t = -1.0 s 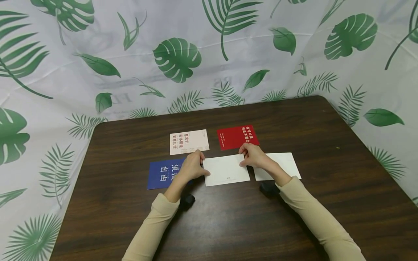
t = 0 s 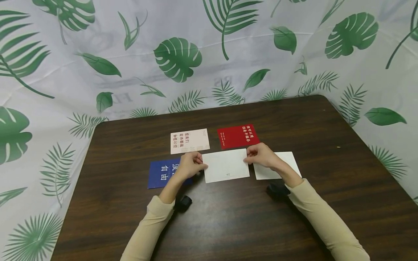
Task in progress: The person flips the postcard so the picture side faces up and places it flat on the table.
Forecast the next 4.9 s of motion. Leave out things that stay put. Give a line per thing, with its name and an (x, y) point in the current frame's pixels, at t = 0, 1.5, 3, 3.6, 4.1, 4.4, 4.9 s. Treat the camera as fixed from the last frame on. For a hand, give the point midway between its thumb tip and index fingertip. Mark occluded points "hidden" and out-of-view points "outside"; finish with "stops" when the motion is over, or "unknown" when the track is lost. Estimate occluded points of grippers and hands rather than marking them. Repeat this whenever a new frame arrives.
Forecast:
blue postcard with white back: (226, 166) (222, 153) (221, 164) stops
left hand: (206, 165) (202, 155) (204, 169) (205, 170) (206, 170) (206, 170) (215, 164)
right hand: (248, 160) (244, 150) (242, 163) (240, 165) (240, 165) (240, 165) (246, 157)

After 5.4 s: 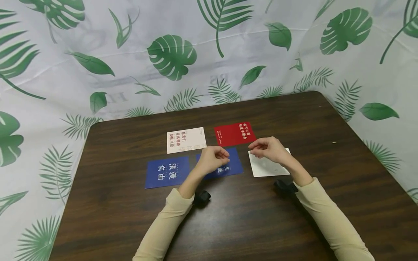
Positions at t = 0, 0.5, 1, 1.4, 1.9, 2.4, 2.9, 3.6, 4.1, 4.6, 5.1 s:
red postcard with white back: (270, 163) (270, 163) (270, 163) (275, 162) (275, 162) (275, 162) (275, 162) (276, 156) (278, 147) (277, 147) (276, 151)
left hand: (230, 159) (249, 158) (255, 157) (253, 155) (253, 156) (252, 156) (254, 155) (258, 154) (258, 148) (255, 148) (256, 153)
right hand: (252, 151) (264, 149) (282, 149) (288, 151) (288, 154) (289, 154) (290, 152) (297, 156) (297, 148) stops

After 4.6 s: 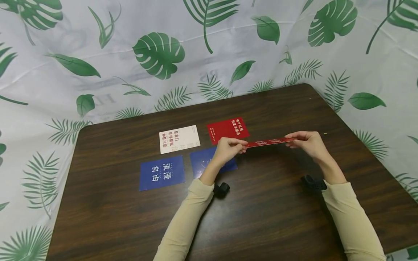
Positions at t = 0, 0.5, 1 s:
red postcard with white back: (268, 142) (268, 146) (266, 151)
left hand: (248, 144) (249, 149) (251, 155)
right hand: (289, 139) (289, 140) (282, 145)

